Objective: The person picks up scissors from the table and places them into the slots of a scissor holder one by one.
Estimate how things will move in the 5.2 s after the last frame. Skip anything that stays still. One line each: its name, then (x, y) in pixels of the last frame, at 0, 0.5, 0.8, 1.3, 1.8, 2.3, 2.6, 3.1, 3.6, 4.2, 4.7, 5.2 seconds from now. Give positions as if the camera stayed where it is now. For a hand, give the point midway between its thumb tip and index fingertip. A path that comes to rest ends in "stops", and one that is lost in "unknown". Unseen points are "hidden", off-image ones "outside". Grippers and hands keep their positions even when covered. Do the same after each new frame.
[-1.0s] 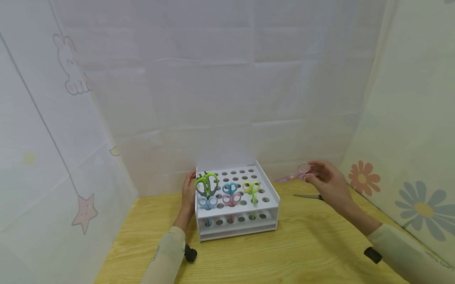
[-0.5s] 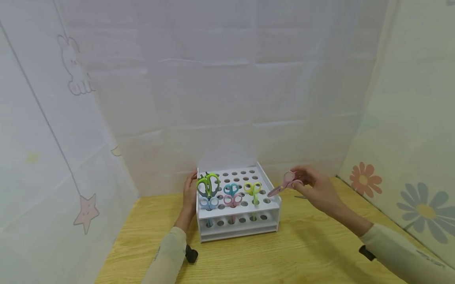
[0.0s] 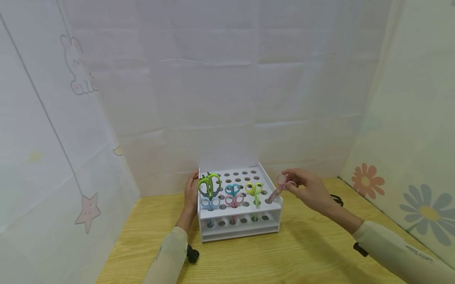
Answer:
light pink scissors: (279, 189) (272, 192) (270, 194) (269, 198) stops
black-handled scissors: (333, 199) (333, 199) (333, 199) (333, 199) (333, 199) (333, 199) (333, 199) (333, 199) (333, 199) (333, 199) (311, 194) (313, 195)
right hand: (290, 181) (280, 185) (277, 188) (277, 193) (275, 196) (277, 196) (280, 192) (292, 187) (299, 189) (316, 199) (318, 201) (327, 198)

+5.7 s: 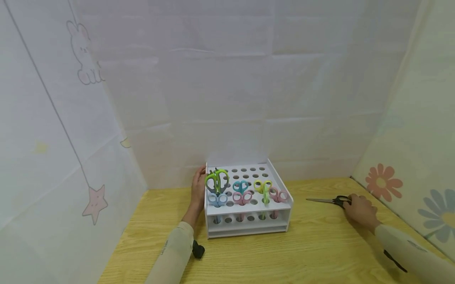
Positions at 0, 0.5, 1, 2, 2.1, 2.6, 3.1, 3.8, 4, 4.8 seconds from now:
black-handled scissors: (335, 201) (334, 203) (333, 199) (327, 191) (327, 190) (329, 188) (325, 177) (306, 166) (296, 167) (274, 172)
right hand: (355, 201) (354, 206) (355, 203) (347, 191) (347, 189) (346, 184) (342, 173) (326, 163) (317, 163) (291, 165)

